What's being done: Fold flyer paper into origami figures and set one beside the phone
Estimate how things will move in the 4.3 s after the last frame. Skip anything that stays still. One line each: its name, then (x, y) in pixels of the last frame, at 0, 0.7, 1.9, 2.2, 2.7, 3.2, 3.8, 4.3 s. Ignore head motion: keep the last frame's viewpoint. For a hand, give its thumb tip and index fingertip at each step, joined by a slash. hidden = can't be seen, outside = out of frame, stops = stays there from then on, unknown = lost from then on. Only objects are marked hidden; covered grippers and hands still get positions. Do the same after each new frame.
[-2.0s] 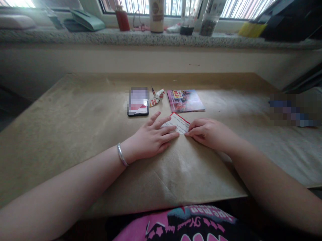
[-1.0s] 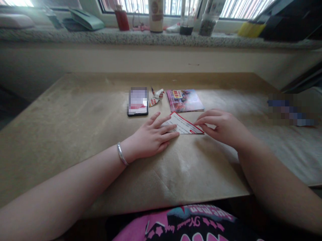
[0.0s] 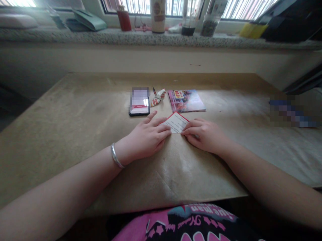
colorful flyer sheet with white, red-edged back: (177, 125) (176, 125) (176, 124) (174, 124) (166, 122) (168, 125) (166, 120) (168, 123)
left hand: (166, 139)/(172, 135) (151, 135)/(152, 139) (164, 132)/(168, 130) (166, 133)/(162, 135) (167, 130)/(163, 135) (167, 130)/(160, 133) (160, 125)/(156, 128) (164, 130)/(160, 131)
right hand: (187, 135)/(182, 137) (188, 135)/(183, 137) (184, 133)/(178, 129) (181, 132)/(181, 133) (170, 132)/(170, 131) (180, 130)/(179, 131) (201, 121)/(197, 120) (177, 133)/(178, 134)

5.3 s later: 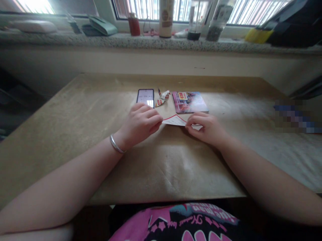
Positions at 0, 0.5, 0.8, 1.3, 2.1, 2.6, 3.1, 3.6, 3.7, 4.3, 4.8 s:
colorful flyer sheet with white, red-edged back: (177, 121) (179, 122) (176, 126) (170, 135) (173, 135) (182, 140) (183, 141) (183, 138) (183, 138) (182, 134) (175, 131)
left hand: (161, 122)/(157, 124) (151, 115)/(149, 118) (156, 121)/(159, 121) (163, 130)/(168, 123) (160, 129)/(168, 124) (167, 129)/(168, 123) (170, 130)/(170, 126) (169, 132)/(169, 130) (170, 132)/(171, 131) (162, 133)/(163, 135) (153, 126)/(155, 129)
right hand: (189, 127)/(188, 130) (190, 129)/(189, 132) (186, 132)/(186, 134) (182, 138)/(181, 138) (189, 131)/(183, 131) (173, 135)/(172, 123) (171, 135)/(178, 133) (182, 128)/(187, 133) (182, 127)/(188, 132) (191, 123)/(190, 110) (192, 128)/(190, 125)

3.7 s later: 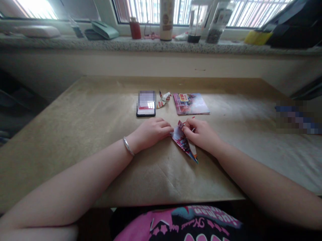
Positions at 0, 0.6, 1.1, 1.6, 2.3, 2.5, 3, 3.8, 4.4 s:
colorful flyer sheet with white, red-edged back: (184, 139) (183, 136) (177, 133) (175, 131) (174, 128) (175, 128) (175, 125) (186, 124) (186, 124)
left hand: (171, 134)/(172, 133) (164, 134)/(164, 136) (155, 128)/(157, 131) (156, 123)/(160, 122) (171, 149)/(176, 134) (171, 144)/(172, 138) (162, 136)/(162, 137) (170, 142)/(175, 138) (169, 139)/(175, 135)
right hand: (184, 129)/(189, 134) (192, 125)/(191, 112) (193, 130)/(191, 127) (192, 131)/(189, 131) (189, 134)/(185, 130) (188, 135)/(184, 131) (185, 145)/(177, 135) (194, 136)/(198, 141) (193, 131)/(196, 135)

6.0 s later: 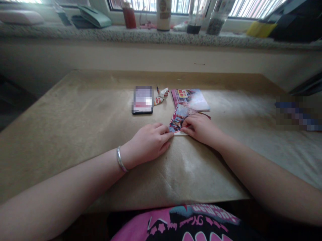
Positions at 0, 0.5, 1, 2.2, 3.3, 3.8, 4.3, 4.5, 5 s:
colorful flyer sheet with white, red-edged back: (183, 120) (182, 119) (189, 117) (187, 118) (187, 117) (189, 123) (188, 122) (186, 120) (180, 117)
right hand: (181, 129)/(184, 129) (182, 129)/(185, 129) (178, 131)/(182, 133) (178, 129)/(182, 132) (180, 130)/(184, 131) (192, 128)/(192, 129) (190, 131)/(191, 129) (189, 137)/(188, 133) (183, 131)/(181, 132)

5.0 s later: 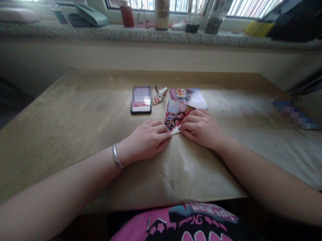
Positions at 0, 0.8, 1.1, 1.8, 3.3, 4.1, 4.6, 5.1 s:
left hand: (168, 141)/(171, 137) (171, 146)/(177, 140) (166, 140)/(172, 140) (169, 140)/(174, 140) (171, 143)/(178, 133) (170, 143)/(177, 136) (170, 144)/(176, 138) (164, 142)/(172, 143)
right hand: (182, 130)/(180, 131) (185, 129)/(181, 130) (185, 128)/(182, 130) (186, 127)/(182, 128) (185, 133)/(179, 135) (188, 130)/(186, 132) (195, 125)/(191, 126) (199, 122)/(195, 123)

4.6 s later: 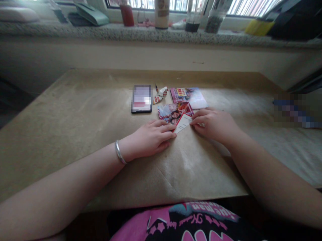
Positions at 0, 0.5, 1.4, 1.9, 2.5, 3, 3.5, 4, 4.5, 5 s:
left hand: (170, 143)/(176, 137) (164, 141)/(172, 142) (167, 140)/(169, 134) (168, 132)/(168, 131) (165, 127)/(162, 129) (158, 121)/(155, 125) (169, 130)/(162, 132) (169, 130)/(164, 133) (164, 128)/(161, 131) (163, 130)/(157, 131)
right hand: (195, 124)/(191, 125) (199, 121)/(195, 122) (192, 124)/(188, 121) (179, 128)/(179, 128) (179, 127)/(178, 130) (190, 121)/(188, 123) (181, 128)/(178, 130) (184, 129)/(183, 130) (193, 125)/(191, 127) (198, 118)/(195, 120)

